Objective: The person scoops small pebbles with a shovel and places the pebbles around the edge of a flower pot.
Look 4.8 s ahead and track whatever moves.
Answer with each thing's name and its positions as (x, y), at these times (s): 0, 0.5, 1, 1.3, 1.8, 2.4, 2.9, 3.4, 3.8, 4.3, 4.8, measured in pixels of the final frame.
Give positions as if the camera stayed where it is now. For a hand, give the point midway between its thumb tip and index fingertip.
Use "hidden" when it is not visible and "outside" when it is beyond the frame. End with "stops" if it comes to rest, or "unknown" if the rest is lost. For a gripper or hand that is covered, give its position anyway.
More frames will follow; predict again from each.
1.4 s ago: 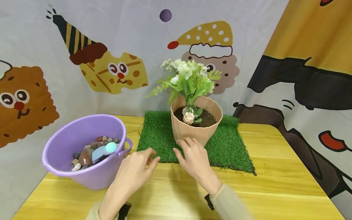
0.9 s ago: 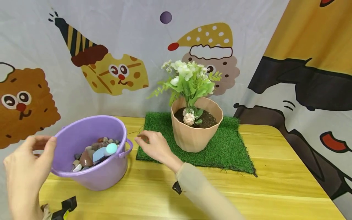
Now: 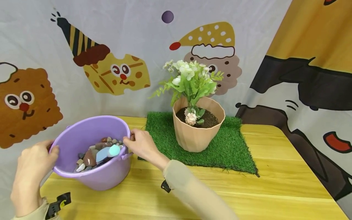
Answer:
purple plastic bucket: (92, 152) (99, 158) (107, 161) (116, 163) (133, 167) (150, 169) (163, 170) (173, 171) (184, 171) (194, 171) (196, 171)
left hand: (54, 145) (61, 151) (68, 158) (77, 159) (94, 161) (114, 162) (127, 161) (138, 159) (148, 157) (158, 157) (161, 148)
right hand: (126, 140) (134, 147) (143, 152) (152, 154) (169, 159) (187, 164) (199, 166) (209, 167) (219, 169) (229, 168) (226, 166)

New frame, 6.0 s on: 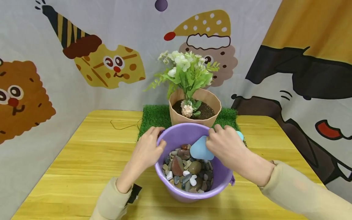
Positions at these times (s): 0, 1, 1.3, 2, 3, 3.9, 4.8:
light blue toy shovel: (206, 147) (193, 151) (186, 152) (195, 150) (223, 125) (225, 110) (214, 102)
small dark brown stone: (184, 154) (178, 156) (168, 159) (175, 154) (203, 124) (208, 106) hidden
left hand: (165, 135) (165, 135) (165, 134) (163, 135) (158, 146) stops
right hand: (218, 143) (209, 148) (203, 152) (213, 149) (241, 126) (238, 111) (228, 105)

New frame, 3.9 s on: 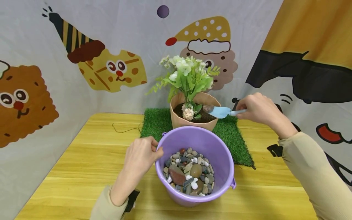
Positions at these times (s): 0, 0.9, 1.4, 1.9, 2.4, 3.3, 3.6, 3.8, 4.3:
light blue toy shovel: (225, 112) (215, 105) (222, 112) (221, 128) (213, 143) (194, 161) (192, 161) (196, 162) (198, 161)
right hand: (239, 114) (228, 109) (237, 116) (243, 130) (233, 143) (206, 156) (204, 154) (208, 158) (214, 155)

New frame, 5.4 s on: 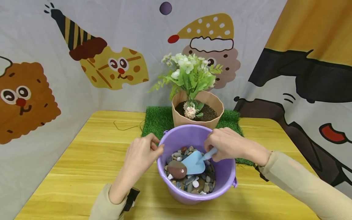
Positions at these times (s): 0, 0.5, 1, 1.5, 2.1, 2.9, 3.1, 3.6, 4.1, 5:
light blue toy shovel: (199, 161) (194, 161) (193, 160) (194, 157) (203, 150) (221, 129) (224, 124) (226, 115) (225, 111) (216, 108)
large reddish-brown stone: (177, 169) (174, 166) (174, 165) (175, 161) (183, 153) (200, 127) (203, 121) (208, 110) (210, 107) hidden
right hand: (216, 156) (208, 158) (206, 158) (209, 154) (219, 147) (237, 128) (240, 123) (241, 115) (238, 110) (231, 108)

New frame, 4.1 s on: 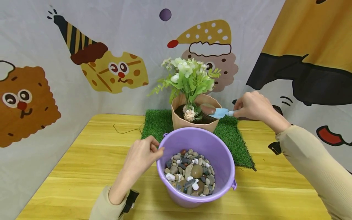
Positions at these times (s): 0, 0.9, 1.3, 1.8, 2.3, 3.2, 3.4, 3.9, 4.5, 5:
light blue toy shovel: (224, 113) (215, 110) (222, 107) (225, 119) (219, 134) (213, 151) (212, 152) (210, 156) (204, 164) (200, 164)
olive-brown stone with white pebbles: (197, 171) (197, 171) (197, 171) (197, 171) (197, 171) (197, 171) (197, 171) (197, 171) (186, 172) (182, 170)
right hand: (237, 113) (229, 110) (234, 110) (242, 122) (239, 136) (228, 146) (224, 147) (221, 148) (219, 153) (214, 156)

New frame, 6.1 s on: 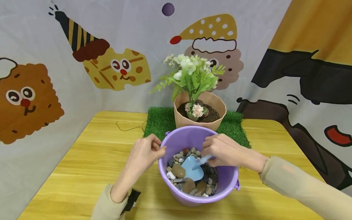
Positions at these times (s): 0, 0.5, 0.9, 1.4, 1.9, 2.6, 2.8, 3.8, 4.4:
light blue toy shovel: (196, 166) (195, 167) (193, 167) (191, 164) (191, 161) (204, 149) (208, 144) (225, 125) (228, 117)
olive-brown stone with white pebbles: (179, 171) (178, 172) (179, 171) (179, 170) (180, 164) (192, 149) (197, 144) (214, 122) (218, 113)
right hand: (209, 160) (206, 162) (202, 162) (201, 158) (206, 154) (221, 144) (227, 140) (244, 125) (245, 117)

